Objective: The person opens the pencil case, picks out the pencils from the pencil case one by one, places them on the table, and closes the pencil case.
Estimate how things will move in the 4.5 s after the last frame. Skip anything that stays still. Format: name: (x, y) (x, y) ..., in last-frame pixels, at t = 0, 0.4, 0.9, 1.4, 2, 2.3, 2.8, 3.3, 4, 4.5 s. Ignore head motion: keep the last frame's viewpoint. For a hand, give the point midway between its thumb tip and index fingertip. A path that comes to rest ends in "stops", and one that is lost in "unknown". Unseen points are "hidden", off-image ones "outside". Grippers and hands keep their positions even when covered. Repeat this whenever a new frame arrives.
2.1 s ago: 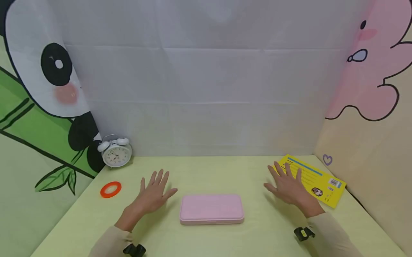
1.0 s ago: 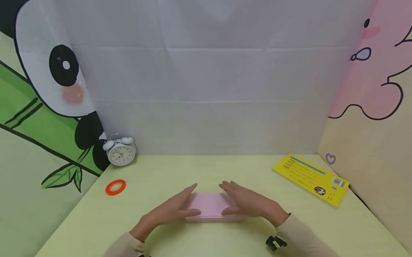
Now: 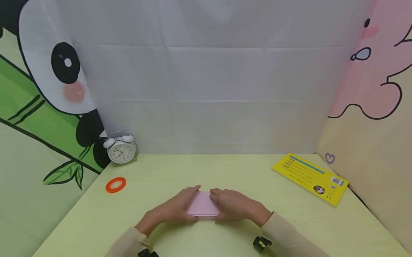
pink pencil case: (209, 206) (209, 205) (210, 205) (211, 205) (211, 205) (212, 205) (212, 204) (212, 204) (212, 201) (213, 197)
left hand: (194, 200) (195, 201) (199, 200) (198, 200) (198, 202) (197, 204) (198, 201) (188, 197) (186, 194) (185, 193)
right hand: (206, 208) (207, 205) (207, 204) (206, 205) (207, 204) (207, 204) (208, 202) (212, 196) (223, 187) (226, 176)

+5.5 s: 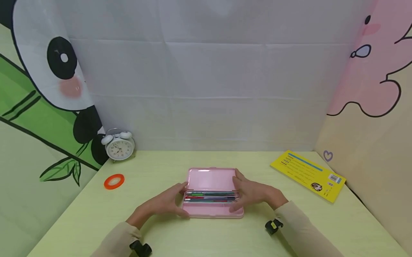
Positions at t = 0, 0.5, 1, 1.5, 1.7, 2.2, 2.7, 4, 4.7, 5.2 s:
teal pencil with white eraser: hidden hidden hidden hidden hidden hidden hidden (213, 190) (239, 189) (263, 184)
right hand: (224, 191) (227, 194) (226, 192) (219, 187) (219, 193) (217, 192) (213, 190) (219, 191) (239, 190) (259, 186)

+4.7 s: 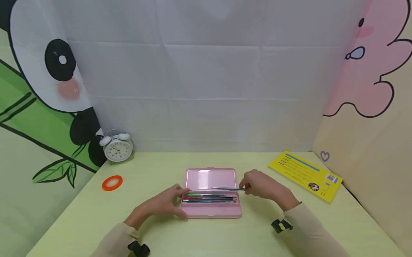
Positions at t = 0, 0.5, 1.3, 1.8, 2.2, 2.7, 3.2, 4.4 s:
teal pencil with white eraser: (237, 189) (261, 183) (264, 191) (268, 192) (268, 194) (268, 194) (268, 194) (272, 192)
right hand: (237, 191) (257, 186) (261, 192) (263, 192) (264, 193) (264, 194) (264, 194) (216, 202)

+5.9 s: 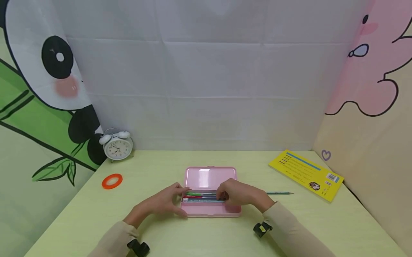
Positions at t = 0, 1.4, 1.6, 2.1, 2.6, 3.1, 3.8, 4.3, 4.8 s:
teal pencil with white eraser: (209, 198) (215, 192) (217, 191) (229, 193) (250, 193) (261, 189) (268, 198) stops
right hand: (217, 200) (220, 197) (220, 196) (228, 194) (248, 194) (258, 191) (265, 198) stops

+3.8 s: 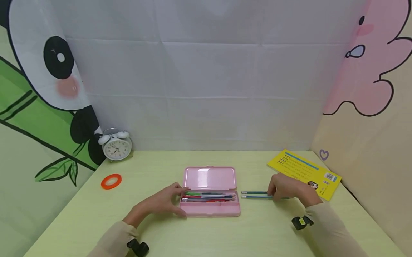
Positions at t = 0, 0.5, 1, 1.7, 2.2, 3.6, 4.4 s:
right hand: (263, 197) (263, 197) (262, 196) (262, 194) (262, 193) (263, 192) (215, 197)

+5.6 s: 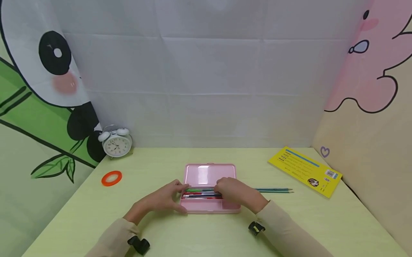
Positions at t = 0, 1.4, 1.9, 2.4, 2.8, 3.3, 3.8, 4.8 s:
dark navy pencil: hidden (209, 192) (210, 189) (210, 188) (218, 181) (236, 180) (248, 186) (272, 194)
right hand: (214, 195) (217, 193) (218, 193) (214, 191) (218, 186) (236, 184) (250, 188) (275, 194)

